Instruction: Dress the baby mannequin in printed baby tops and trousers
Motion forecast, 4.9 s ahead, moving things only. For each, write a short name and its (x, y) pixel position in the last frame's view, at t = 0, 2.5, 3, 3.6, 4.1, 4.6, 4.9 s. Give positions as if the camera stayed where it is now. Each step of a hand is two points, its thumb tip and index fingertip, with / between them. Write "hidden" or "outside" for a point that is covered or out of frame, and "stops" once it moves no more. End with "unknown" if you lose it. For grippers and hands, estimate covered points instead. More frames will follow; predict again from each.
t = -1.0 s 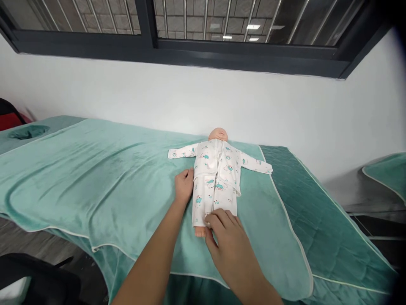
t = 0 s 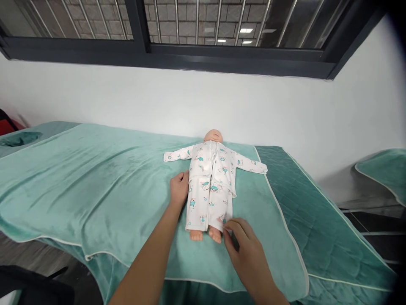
white printed baby trousers: (210, 204) (208, 214) stops
left hand: (187, 172)/(184, 183) (193, 145)/(195, 155) (211, 138)/(212, 140) (212, 137)/(214, 139) (213, 139)/(215, 140) (214, 138)/(213, 142) (213, 140)/(213, 143)

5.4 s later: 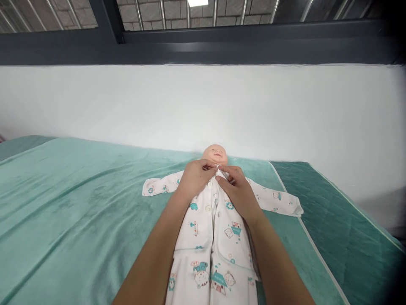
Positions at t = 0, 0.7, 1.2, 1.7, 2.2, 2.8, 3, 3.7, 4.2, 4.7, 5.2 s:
right hand: (219, 177)/(217, 168) (218, 178)/(216, 169) (219, 177)/(218, 171) (219, 178)/(216, 172) (219, 178)/(217, 173) (220, 177)/(219, 173) (221, 176)/(219, 174) (224, 175)/(220, 171) (223, 176)/(217, 177) stops

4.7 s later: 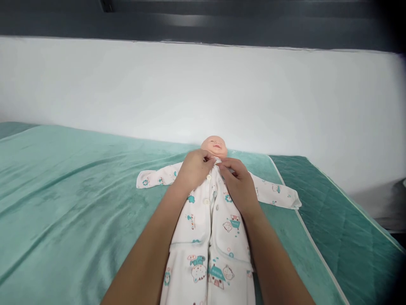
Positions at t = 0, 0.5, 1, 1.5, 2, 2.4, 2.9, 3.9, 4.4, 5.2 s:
left hand: (215, 159)/(215, 166) (217, 159)/(216, 163) (214, 157)/(212, 164) (212, 156)/(215, 157) (208, 178)/(208, 179) (213, 177)/(212, 179) (215, 181)/(214, 180) (214, 184)/(214, 184) (213, 184)/(209, 183) (210, 183)/(210, 181)
right hand: (223, 167)/(218, 168) (223, 167)/(216, 167) (223, 167)/(216, 166) (220, 169)/(214, 162) (216, 187)/(222, 188) (224, 180)/(221, 184) (221, 187)/(219, 181) (213, 196)/(216, 183) (212, 197)/(211, 185) (211, 197)/(213, 179)

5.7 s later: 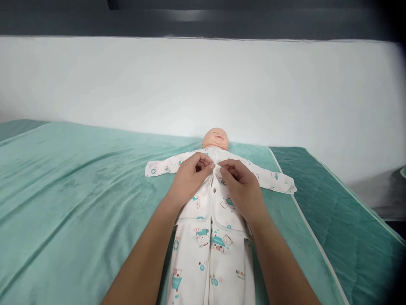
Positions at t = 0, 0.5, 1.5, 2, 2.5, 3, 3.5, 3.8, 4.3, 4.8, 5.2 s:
left hand: (213, 165)/(212, 165) (212, 165)/(212, 166) (213, 187)/(210, 190) (213, 183)/(208, 186) (215, 182)/(210, 184) (217, 188)/(213, 188) (214, 189)/(211, 190) (214, 188)/(211, 190) (211, 190)/(211, 191) (208, 189)/(213, 185) (208, 195)/(210, 190)
right hand: (222, 170)/(219, 166) (224, 169)/(221, 170) (223, 207)/(224, 204) (215, 194)/(222, 201) (222, 185)/(233, 200) (217, 183)/(223, 201) (221, 177)/(221, 193) stops

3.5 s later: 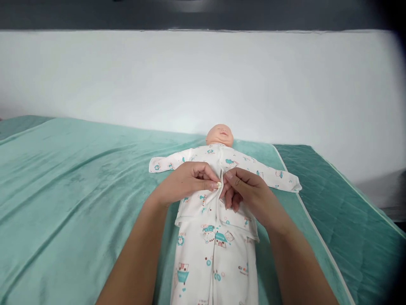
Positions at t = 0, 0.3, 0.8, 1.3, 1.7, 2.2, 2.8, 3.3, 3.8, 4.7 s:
left hand: (219, 184)/(215, 186) (219, 184)/(216, 186) (215, 185)/(216, 186) (213, 185)/(217, 181) (213, 190)/(214, 185) (216, 188)/(216, 187) (203, 160)/(204, 166) (172, 170)/(176, 156) (155, 175)/(156, 161) (146, 170)/(150, 160)
right hand: (226, 173)/(226, 189) (227, 172)/(225, 185) (225, 172)/(225, 184) (225, 172)/(223, 185) (225, 173)/(224, 186) (222, 176)/(222, 189) (244, 163)/(238, 174) (245, 169)/(242, 159) (277, 195)/(283, 182) unknown

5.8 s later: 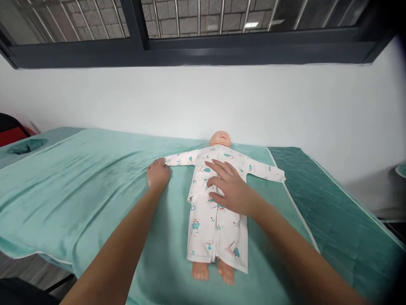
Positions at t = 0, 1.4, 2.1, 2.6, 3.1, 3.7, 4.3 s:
right hand: (214, 191)/(211, 190) (220, 194)/(222, 184) (226, 188)/(225, 189) (218, 193)/(215, 192) (218, 194)/(214, 194) (222, 195)/(217, 198) (220, 197)/(217, 199)

